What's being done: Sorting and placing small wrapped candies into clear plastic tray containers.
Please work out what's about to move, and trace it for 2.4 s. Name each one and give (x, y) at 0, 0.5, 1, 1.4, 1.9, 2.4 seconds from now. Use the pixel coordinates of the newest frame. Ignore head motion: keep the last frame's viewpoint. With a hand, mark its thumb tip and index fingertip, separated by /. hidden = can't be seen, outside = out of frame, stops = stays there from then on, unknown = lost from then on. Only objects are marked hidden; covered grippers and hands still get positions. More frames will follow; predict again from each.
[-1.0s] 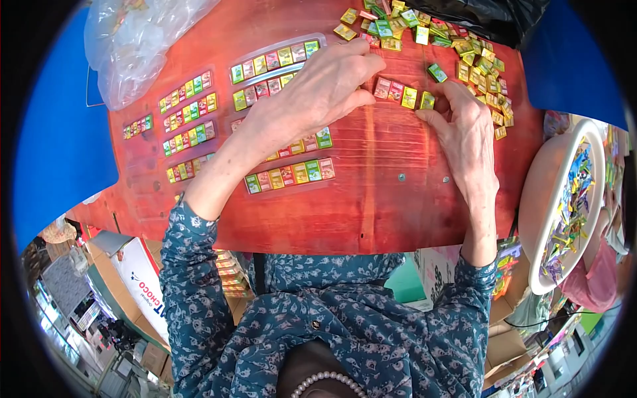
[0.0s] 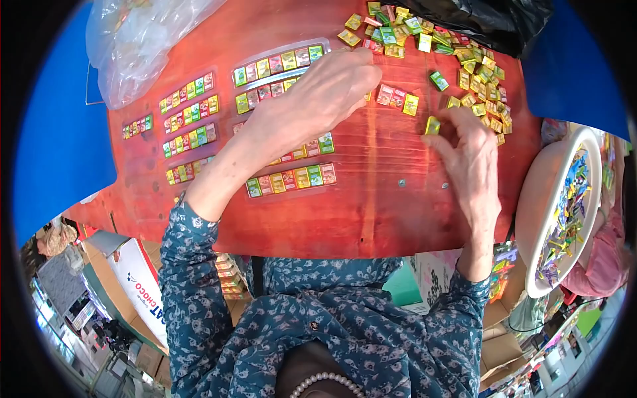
green wrapped candy: (439, 81) (436, 80) (376, 33) hidden hidden hidden
left hand: (358, 103)/(377, 77) (357, 99)/(379, 71) (357, 96)/(367, 76) (359, 96)/(366, 74) (361, 94)/(362, 77) (344, 88)/(361, 75)
right hand: (428, 137)/(440, 120) (450, 87)/(457, 72) (376, 37)/(379, 29) (370, 21)/(372, 17) (381, 48)/(371, 36) (391, 78)/(374, 70)

